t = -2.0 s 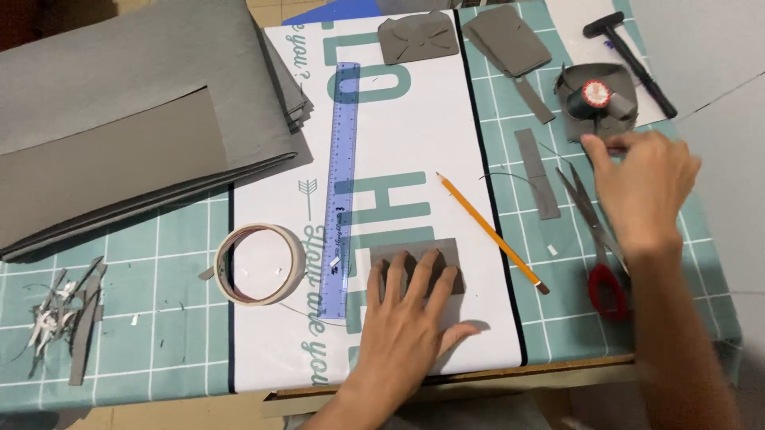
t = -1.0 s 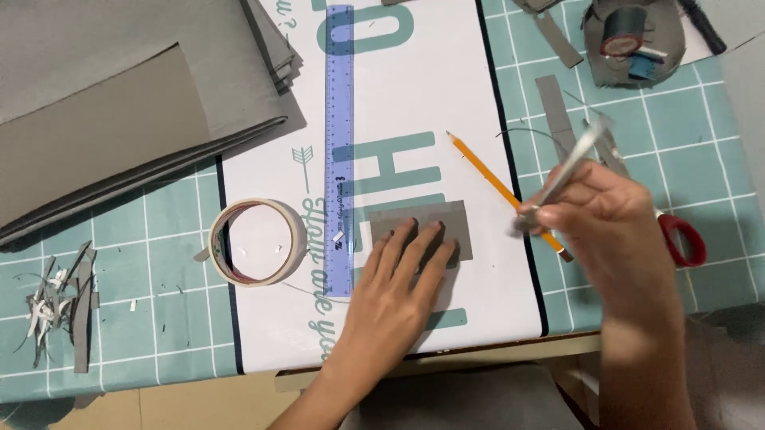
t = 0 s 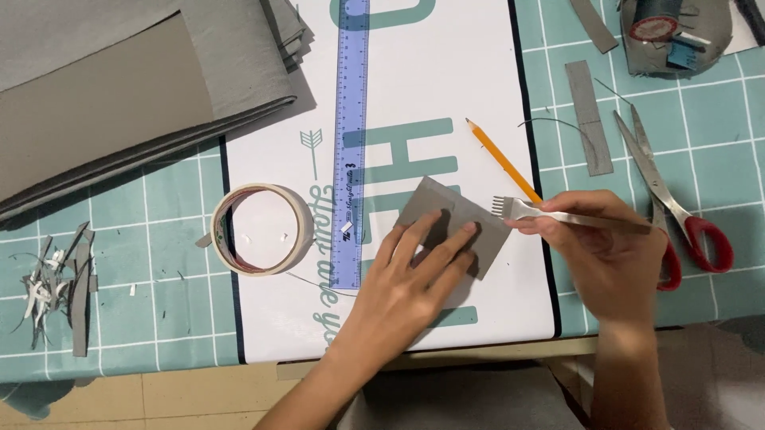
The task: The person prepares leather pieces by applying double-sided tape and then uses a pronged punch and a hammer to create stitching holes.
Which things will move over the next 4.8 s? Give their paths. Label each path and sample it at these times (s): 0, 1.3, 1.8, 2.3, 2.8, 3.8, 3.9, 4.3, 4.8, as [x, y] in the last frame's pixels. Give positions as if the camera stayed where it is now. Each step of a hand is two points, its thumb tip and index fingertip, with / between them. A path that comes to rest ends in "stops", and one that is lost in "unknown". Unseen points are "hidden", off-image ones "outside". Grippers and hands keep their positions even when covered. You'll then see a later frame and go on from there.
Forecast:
small gray rectangular leather piece: [452, 228] [475, 237] [480, 239] [480, 239] [480, 239] [480, 239] [480, 239] [480, 239] [477, 230]
metal pronged stitching punch: [568, 217] [494, 230] [496, 239] [494, 240] [493, 243] [493, 241] [494, 241] [493, 240] [480, 228]
left hand: [452, 263]/[463, 254] [468, 281]/[462, 241] [469, 278]/[463, 241] [468, 283]/[465, 244] [465, 280]/[463, 247] [463, 277]/[461, 244] [465, 277]/[461, 246] [465, 276]/[461, 246] [455, 272]/[451, 252]
right hand: [540, 216]/[544, 210] [459, 225]/[481, 225] [465, 233]/[477, 225] [462, 236]/[477, 231] [464, 238]/[477, 229] [464, 237]/[470, 227] [466, 235]/[471, 226] [464, 232]/[471, 224] [450, 222]/[467, 231]

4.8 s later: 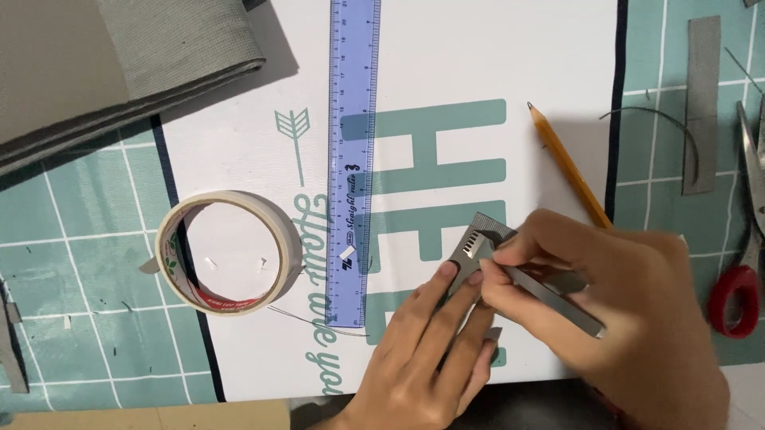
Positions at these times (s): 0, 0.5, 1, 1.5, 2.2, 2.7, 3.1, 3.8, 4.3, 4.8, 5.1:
small gray rectangular leather piece: [520, 269] [523, 254] stops
metal pronged stitching punch: [534, 287] [541, 285] [546, 266] [546, 274] [547, 276] [536, 286] [541, 287] [536, 284] [522, 293] [521, 279] [521, 285]
left hand: [492, 341]/[486, 306] [515, 341]/[512, 301] [515, 336]/[510, 300] [503, 333]/[501, 300] [498, 336]/[500, 298] [487, 345]/[499, 302] [483, 340]/[496, 301] [487, 339]/[499, 300] [503, 325]/[493, 285] [521, 292]/[519, 293] [507, 311]/[494, 284]
right hand: [490, 269]/[514, 286] [485, 267]/[489, 267] [485, 258]/[487, 256] [480, 260]/[487, 258] [478, 263]/[488, 259] [470, 264]/[482, 258] [477, 269]/[481, 260] [473, 269]/[472, 255] [497, 253]/[479, 261] [528, 241]/[502, 258] [511, 243]/[503, 252]

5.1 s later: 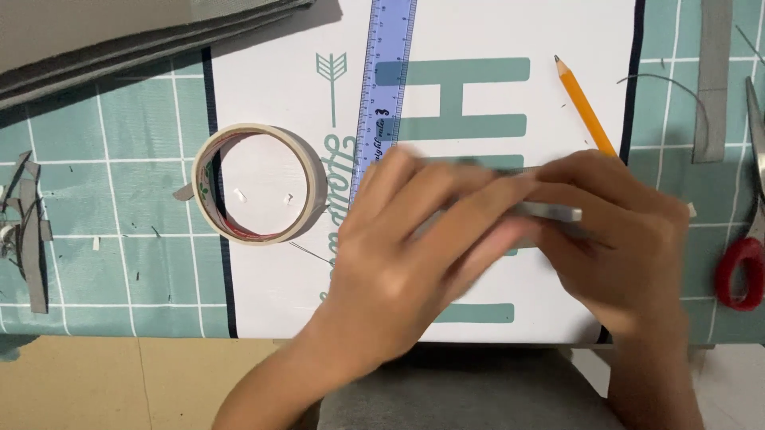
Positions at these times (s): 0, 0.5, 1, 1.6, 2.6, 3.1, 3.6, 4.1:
metal pronged stitching punch: [540, 210] [539, 212] [546, 206] [537, 206] [510, 211] [499, 209] [504, 207] [505, 209]
left hand: [530, 212]/[521, 179] [493, 289]/[484, 252] [483, 263]/[479, 222] [480, 266]/[469, 238] [507, 217]/[514, 206] [496, 215]/[508, 199] [501, 217]/[516, 196] [501, 220]/[510, 202]
right hand: [529, 189]/[521, 196] [517, 189]/[506, 190] [501, 197]/[498, 196] [505, 196]/[489, 202] [641, 190]/[678, 159] outside outside outside/[745, 200]

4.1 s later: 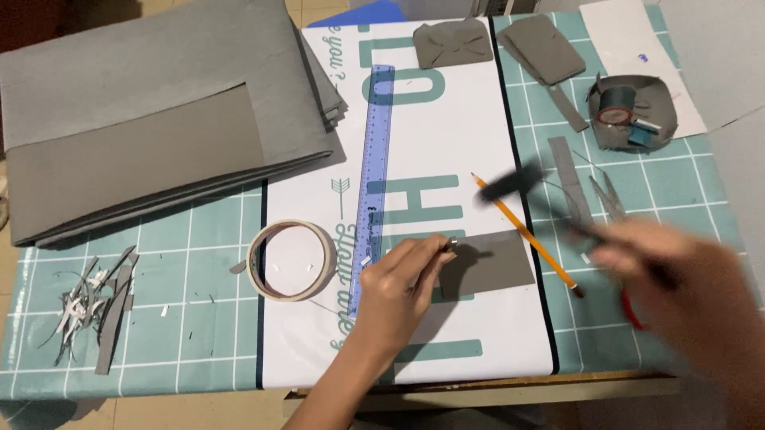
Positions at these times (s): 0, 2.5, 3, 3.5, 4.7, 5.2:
small black hammer: [568, 223] hidden [544, 262] [531, 267] stops

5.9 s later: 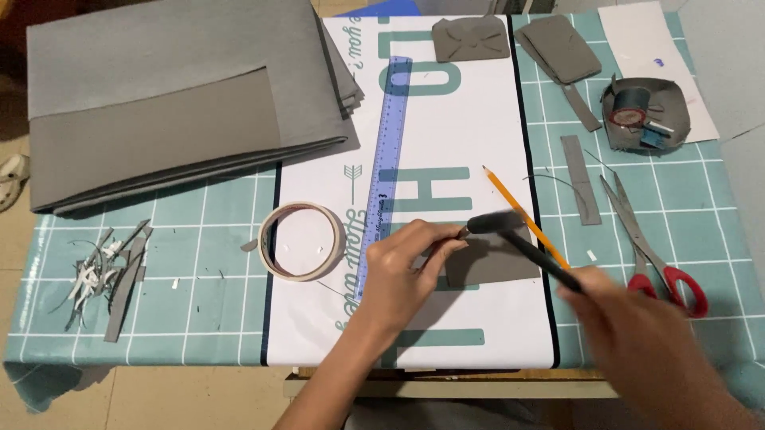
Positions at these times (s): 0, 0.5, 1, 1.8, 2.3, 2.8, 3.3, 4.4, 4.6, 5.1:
small gray rectangular leather piece: [493, 254] [493, 254] [493, 254] [482, 269] [488, 281] [493, 250] [484, 245] [484, 268] stops
metal pronged stitching punch: [459, 234] [470, 233] [481, 232] [540, 242] [550, 249] [516, 245] [470, 246] [445, 261] [458, 251] [459, 251]
small black hammer: [534, 253] [476, 227] [458, 229] [592, 193] [610, 207] [564, 207] [432, 254] [572, 197] [612, 185] [487, 220]
left hand: [464, 247]/[462, 232] [461, 243]/[464, 235] [449, 252]/[454, 236] [471, 294]/[498, 269] [478, 313]/[517, 284] [438, 278]/[455, 255] [423, 271]/[426, 257] [465, 261]/[460, 236] [480, 252]/[472, 240] [462, 257]/[459, 235]
right hand: [580, 294]/[574, 287] [465, 239]/[467, 223] [457, 241]/[460, 222] [544, 219]/[538, 243] [553, 231]/[554, 249] [503, 245]/[526, 240] [449, 253]/[459, 249] [548, 249]/[536, 222] [544, 226]/[555, 208] [457, 245]/[478, 257]

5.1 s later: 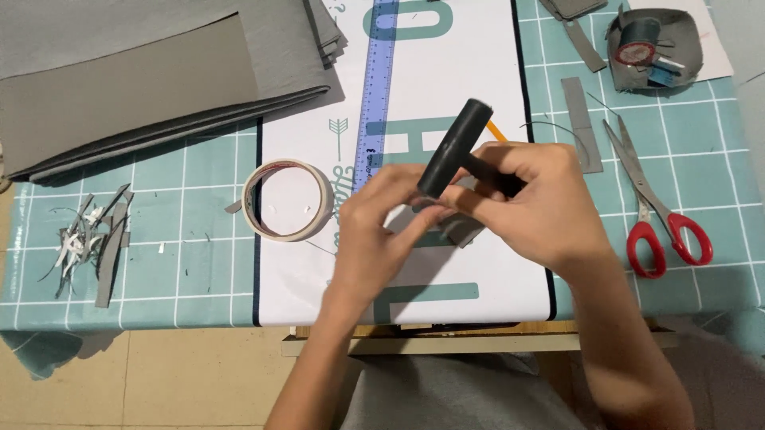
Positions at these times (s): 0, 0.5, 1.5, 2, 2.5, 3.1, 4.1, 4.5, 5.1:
small gray rectangular leather piece: [466, 215] [466, 215] [466, 215] [466, 215] [473, 197] [470, 250] [466, 194] stops
metal pronged stitching punch: [446, 200] [448, 200] [446, 200] hidden hidden [491, 180] [454, 182] [457, 190] [474, 178]
small black hammer: [476, 165] [610, 81] [573, 141] [467, 238] [472, 209] [553, 136] [452, 206] [455, 206] [472, 191]
left hand: [449, 206]/[446, 183] [454, 207]/[452, 195] [454, 208]/[450, 191] [449, 211]/[446, 208] [422, 217]/[413, 180] [476, 247]/[460, 210] [440, 268]/[427, 233] [464, 298]/[437, 222] [462, 296]/[437, 222]
right hand: [445, 193]/[466, 206] [582, 47]/[551, 162] [619, 76]/[601, 153] [443, 193]/[456, 201] [471, 204]/[461, 184] [498, 164]/[486, 164] [466, 214]/[439, 194] [448, 212]/[430, 200] [449, 197]/[450, 188]

